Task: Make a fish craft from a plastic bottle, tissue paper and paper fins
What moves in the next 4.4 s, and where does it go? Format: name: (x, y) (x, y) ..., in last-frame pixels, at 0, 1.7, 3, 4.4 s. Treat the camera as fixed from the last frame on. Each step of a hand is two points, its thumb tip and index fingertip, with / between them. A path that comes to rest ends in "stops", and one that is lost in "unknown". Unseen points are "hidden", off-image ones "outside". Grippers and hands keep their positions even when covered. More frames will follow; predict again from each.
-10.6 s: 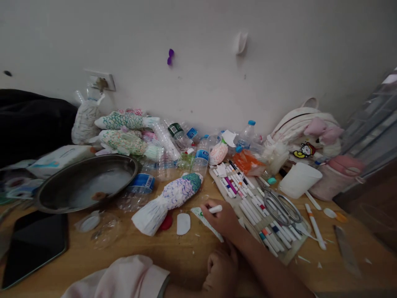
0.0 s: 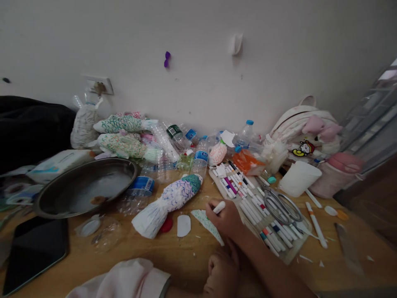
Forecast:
tissue-wrapped bottle fish with green and purple scales: (170, 201) (170, 201) (170, 201) (185, 171)
long paper fin: (208, 225) (208, 225) (208, 225) (233, 165)
white marker with green tip: (218, 209) (221, 211) (217, 214) (222, 195)
right hand: (206, 205)/(214, 218) (204, 211)/(210, 215) (222, 196)/(225, 212) (227, 178)/(230, 183)

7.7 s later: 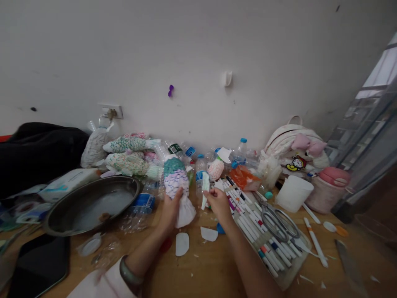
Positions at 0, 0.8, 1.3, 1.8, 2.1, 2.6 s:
tissue-wrapped bottle fish with green and purple scales: (177, 190) (179, 189) (182, 188) (164, 184) (178, 189) (186, 193)
long paper fin: (205, 189) (200, 215) stops
left hand: (181, 187)/(177, 185) (183, 189)/(181, 187) (187, 190)/(183, 186) (151, 179)/(175, 181) (163, 184)/(184, 191) (176, 189)/(191, 199)
right hand: (203, 191)/(206, 198) (201, 211)/(202, 213) stops

